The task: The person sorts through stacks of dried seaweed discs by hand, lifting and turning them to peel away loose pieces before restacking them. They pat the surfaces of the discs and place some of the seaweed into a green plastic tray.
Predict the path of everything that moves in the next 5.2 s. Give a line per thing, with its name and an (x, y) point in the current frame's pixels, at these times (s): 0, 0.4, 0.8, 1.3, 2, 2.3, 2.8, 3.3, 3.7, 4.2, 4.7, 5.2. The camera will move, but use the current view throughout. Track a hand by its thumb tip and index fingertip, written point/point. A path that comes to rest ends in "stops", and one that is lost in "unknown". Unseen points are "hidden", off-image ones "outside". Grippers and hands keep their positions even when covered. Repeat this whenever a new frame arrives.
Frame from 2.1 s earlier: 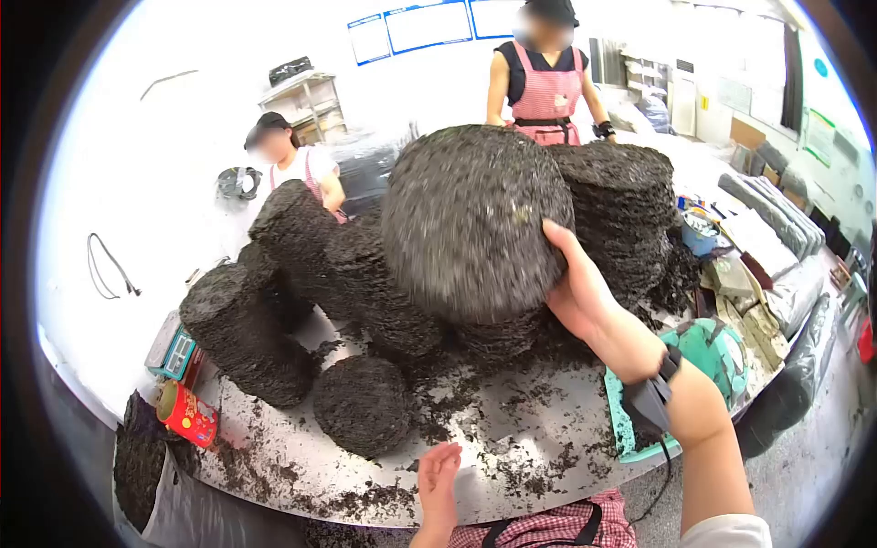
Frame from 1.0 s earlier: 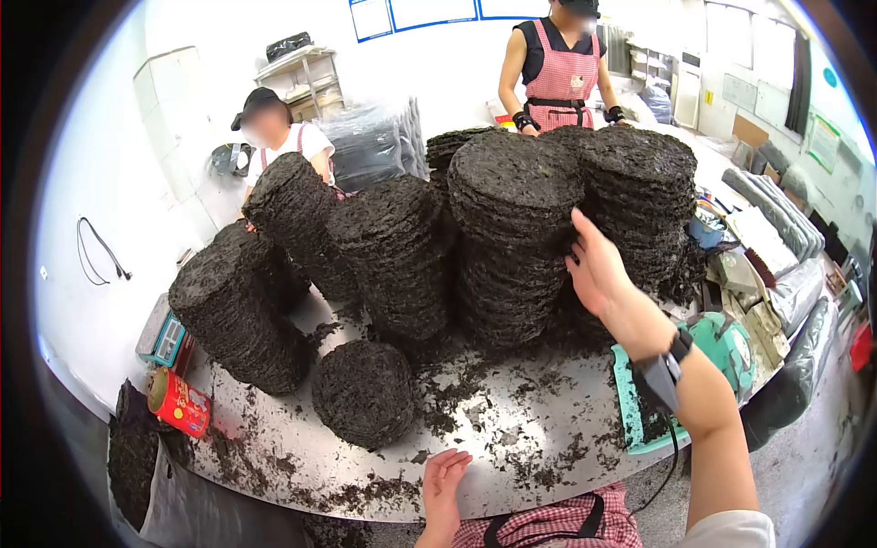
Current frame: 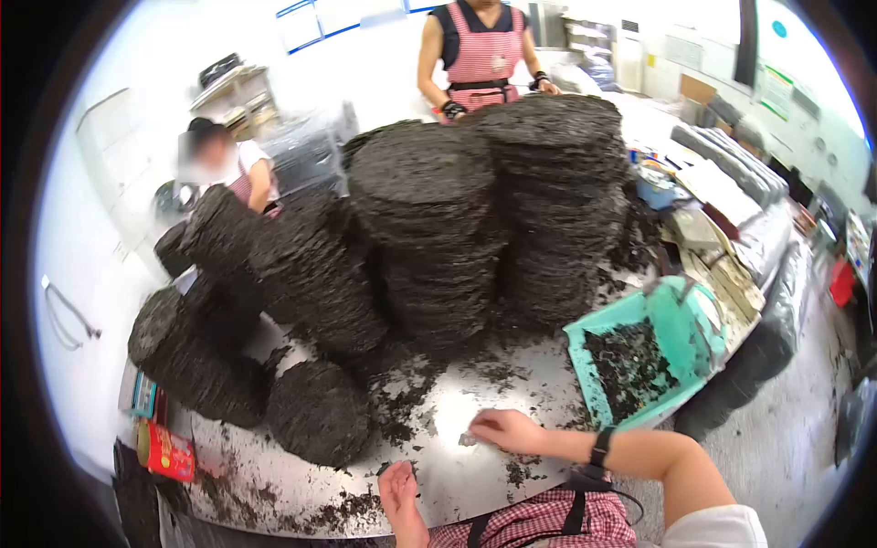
small stack of dried seaweed discs: (318, 410) (318, 410) (323, 407) (309, 405) (345, 436) (406, 459) (435, 444) (422, 452) (400, 467) (429, 471) (410, 475) (405, 474)
dried seaweed disc: hidden hidden hidden hidden hidden hidden hidden hidden (513, 404) (447, 427) (508, 399) (494, 402)
left hand: (411, 478)/(398, 466) (288, 449)/(284, 466) (305, 435)/(288, 444) (279, 438)/(288, 429) (310, 481)/(316, 458) (367, 495)/(371, 480) (454, 491)/(413, 465) (458, 500)/(422, 477) (426, 520)/(396, 493) (414, 497)/(416, 480) (379, 515)/(390, 492) (373, 515)/(388, 492)
right hand: (474, 429)/(474, 426) (503, 461)/(512, 464) (503, 466)/(509, 466) (503, 470)/(506, 467) (466, 434)/(460, 427) (505, 449)/(500, 440) (460, 494)/(458, 451) (488, 464)/(468, 441) (555, 402)/(545, 396) (515, 442)/(487, 418) (565, 407)/(570, 390) (526, 464)/(523, 432)

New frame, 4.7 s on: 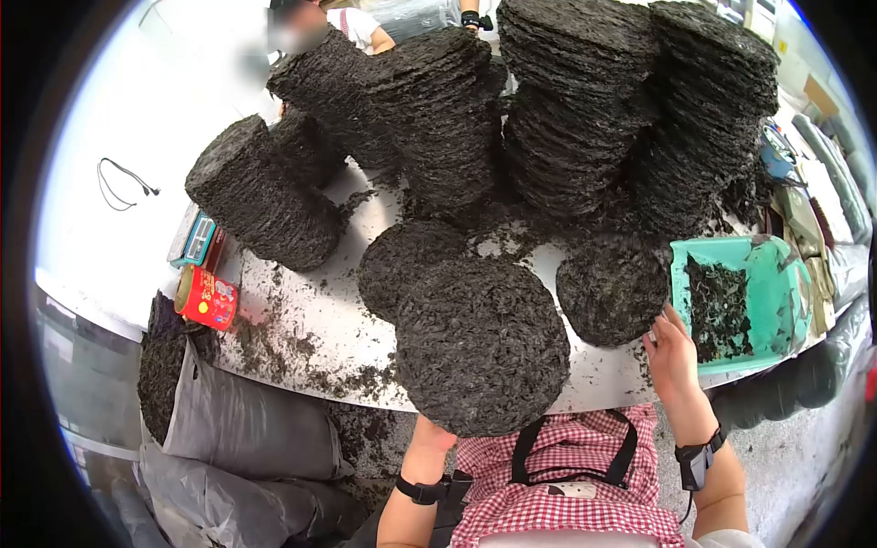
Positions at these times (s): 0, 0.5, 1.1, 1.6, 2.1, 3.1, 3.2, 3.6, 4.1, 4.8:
small stack of dried seaweed discs: (481, 347) (479, 344) (475, 338) (484, 328) (510, 339) (513, 340) (514, 341) (503, 334) (512, 337) (532, 333)
dried seaweed disc: hidden hidden (519, 300) (603, 269) (603, 269) hidden hidden hidden hidden hidden
dried seaweed disc: hidden hidden hidden hidden hidden hidden hidden (555, 307) (618, 283) (618, 283)
left hand: (433, 386)/(453, 362) (427, 385)/(452, 361) (463, 398)/(451, 358) (472, 392)/(458, 356) (526, 408)/(505, 370) (537, 414)/(508, 367) (547, 414)/(516, 362) (529, 404)/(501, 361) (534, 408)/(506, 362) (551, 416)/(530, 371)
right hand: (664, 320)/(667, 306) (607, 370)/(617, 331) (593, 354)/(587, 316) (611, 348)/(629, 310) (546, 408)/(550, 354) (554, 410)/(572, 347) (536, 411)/(556, 353) (602, 346)/(595, 330) (643, 309)/(644, 296) (684, 266)/(678, 266)

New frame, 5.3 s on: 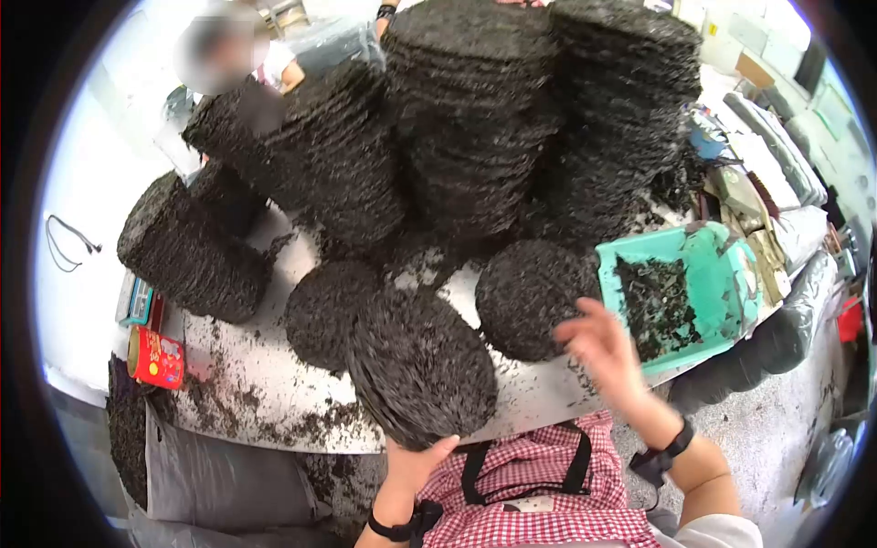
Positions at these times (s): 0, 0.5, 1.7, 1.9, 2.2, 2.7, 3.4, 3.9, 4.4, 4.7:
small stack of dried seaweed discs: (421, 367) (424, 381) (431, 394) (429, 393) (414, 400) (414, 378) (421, 399) (415, 387) (430, 393) (418, 399)
dried seaweed disc: hidden (441, 372) (531, 312) (531, 312) (531, 312) hidden hidden hidden hidden hidden
dried seaweed disc: hidden hidden hidden hidden (419, 385) (516, 322) (533, 319) hidden hidden hidden
dried seaweed disc: hidden hidden hidden hidden hidden hidden (435, 385) (543, 303) (543, 303) hidden
left hand: (455, 438)/(424, 402) (462, 446)/(424, 404) (463, 463)/(412, 402) (469, 456)/(407, 404) (466, 454)/(402, 410) (451, 450)/(391, 411) (454, 456)/(410, 403) (439, 443)/(409, 409) (461, 474)/(439, 412) (426, 464)/(403, 417)
right hand: (574, 344)/(576, 312) (489, 431)/(473, 391) (472, 467)/(456, 423) (479, 459)/(444, 403) (492, 433)/(452, 392) (572, 349)/(586, 302) (466, 467)/(457, 421) (596, 326)/(625, 283) (483, 459)/(464, 424) (557, 360)/(557, 319)

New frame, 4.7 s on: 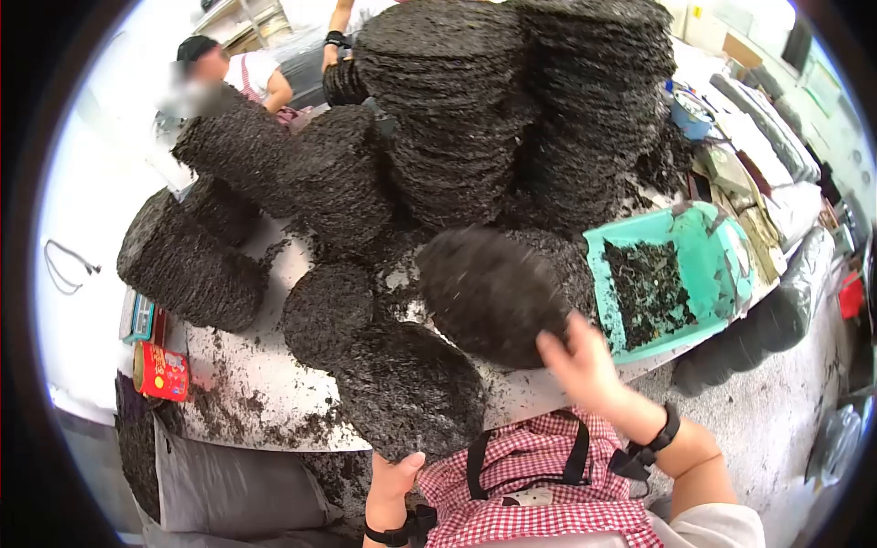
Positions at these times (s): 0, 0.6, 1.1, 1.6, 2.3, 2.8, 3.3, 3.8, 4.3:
small stack of dried seaweed discs: (410, 392) (402, 389) (399, 387) (410, 372) (420, 347) (424, 342) (380, 367) (391, 347) (525, 297)
dried seaweed disc: (493, 297) (528, 297) (528, 297) (528, 297) (528, 297) (528, 297) (528, 297) hidden hidden
dried seaweed disc: hidden hidden hidden hidden hidden hidden (386, 364) (533, 297) hidden
left hand: (420, 455)/(398, 411) (439, 446)/(411, 409) (444, 444)/(413, 408) (445, 428)/(416, 391) (450, 415)/(445, 385) (461, 411)/(453, 381) (416, 433)/(393, 382) (366, 388)/(353, 370) (475, 322)/(437, 312)
right hand: (541, 346)/(540, 306) (497, 327)/(492, 313) (483, 284)/(484, 279) (642, 222)/(649, 216) (418, 213)/(410, 168) (421, 59)/(427, 30) (424, 415)/(395, 372) (597, 314)/(629, 278) (578, 287)/(590, 269)

